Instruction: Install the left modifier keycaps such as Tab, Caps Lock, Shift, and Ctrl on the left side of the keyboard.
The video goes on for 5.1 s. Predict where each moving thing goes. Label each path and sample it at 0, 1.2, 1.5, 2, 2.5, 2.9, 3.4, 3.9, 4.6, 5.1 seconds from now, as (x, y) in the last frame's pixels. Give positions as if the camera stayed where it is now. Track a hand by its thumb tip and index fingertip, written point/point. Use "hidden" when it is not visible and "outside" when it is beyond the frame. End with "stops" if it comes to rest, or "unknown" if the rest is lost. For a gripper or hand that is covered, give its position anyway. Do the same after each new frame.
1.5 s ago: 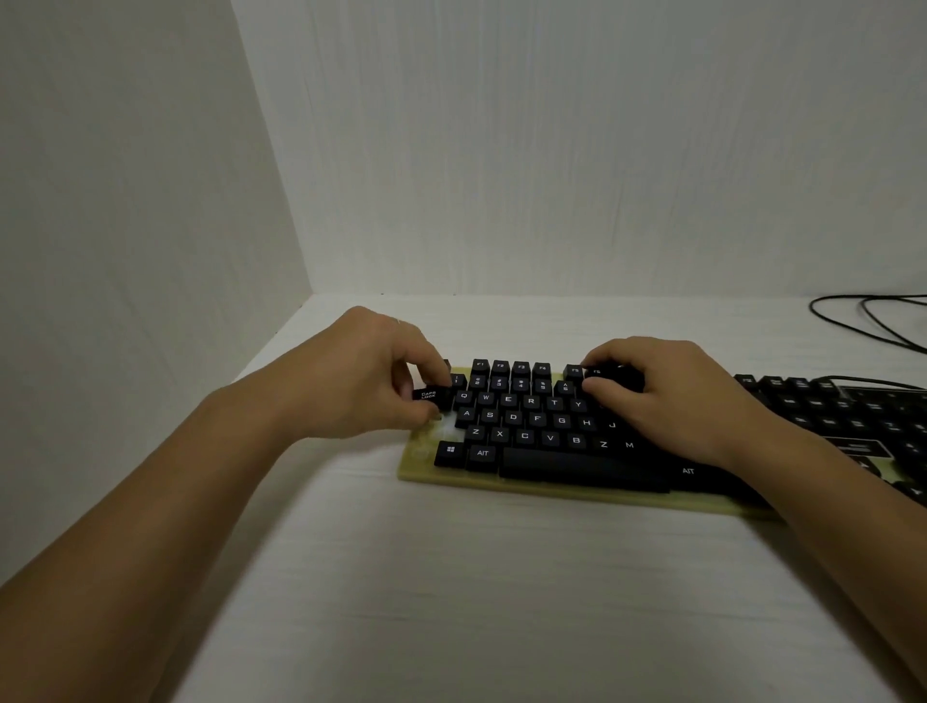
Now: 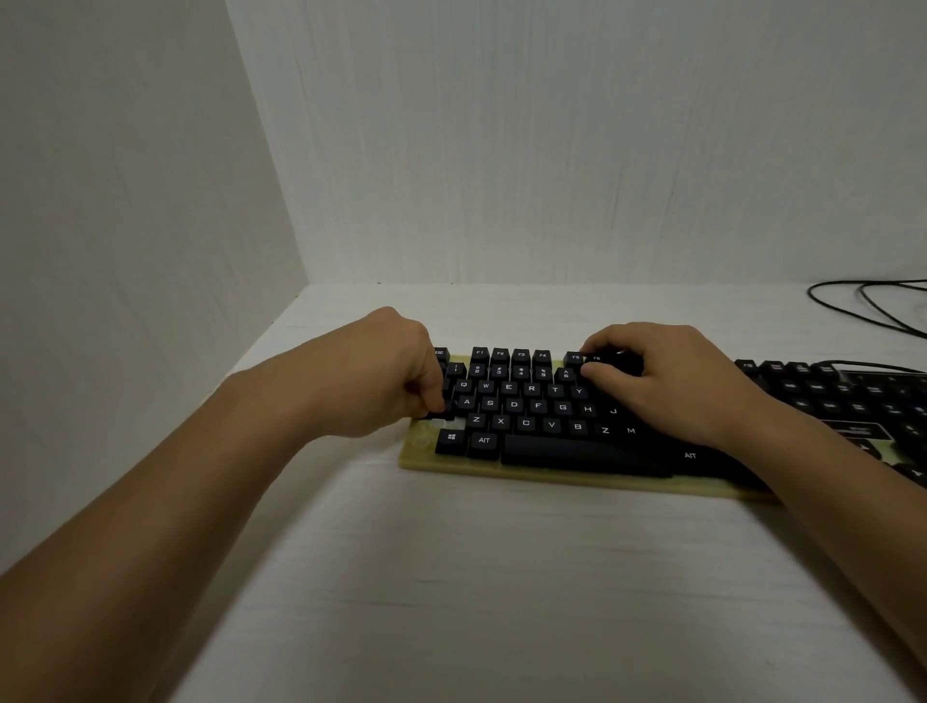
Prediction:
black Shift keycap: hidden (369, 346) (401, 382) (398, 419) (425, 410) (440, 414) (446, 421) (444, 423) (437, 419) (437, 419)
black Ctrl keycap: hidden hidden hidden hidden hidden hidden hidden hidden (339, 378) (373, 381)
left hand: (428, 403)/(448, 411) (383, 353)/(401, 345) (426, 367)/(434, 344) (415, 428)/(431, 390) (430, 431)/(427, 408) (441, 433)/(450, 411) (429, 419)/(474, 421) (423, 419)/(457, 424) (333, 384)/(370, 358) (373, 389)/(393, 377)

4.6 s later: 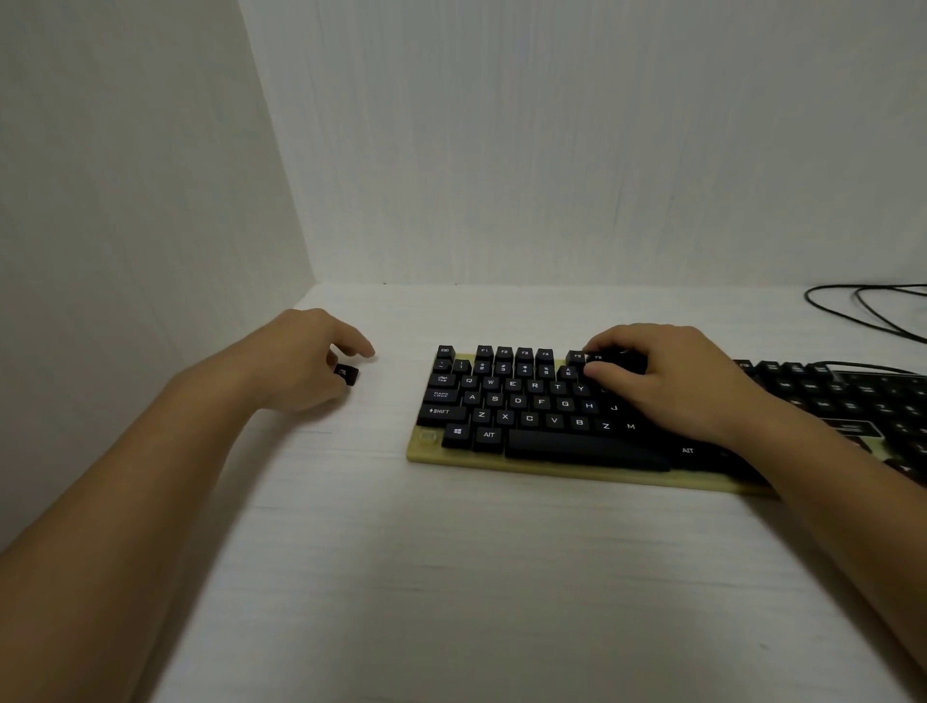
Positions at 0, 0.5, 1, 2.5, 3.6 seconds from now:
black Ctrl keycap: (346, 374) (379, 377) (420, 397) (430, 439) hidden
left hand: (340, 380)/(376, 355) (380, 385)/(399, 373) (405, 405)/(440, 381) (421, 444)/(436, 442) (519, 341)/(514, 304)
right hand: (587, 360)/(580, 352) (585, 361)/(579, 354) (586, 359)/(580, 354) (585, 359)/(579, 352) (509, 365)/(506, 364)

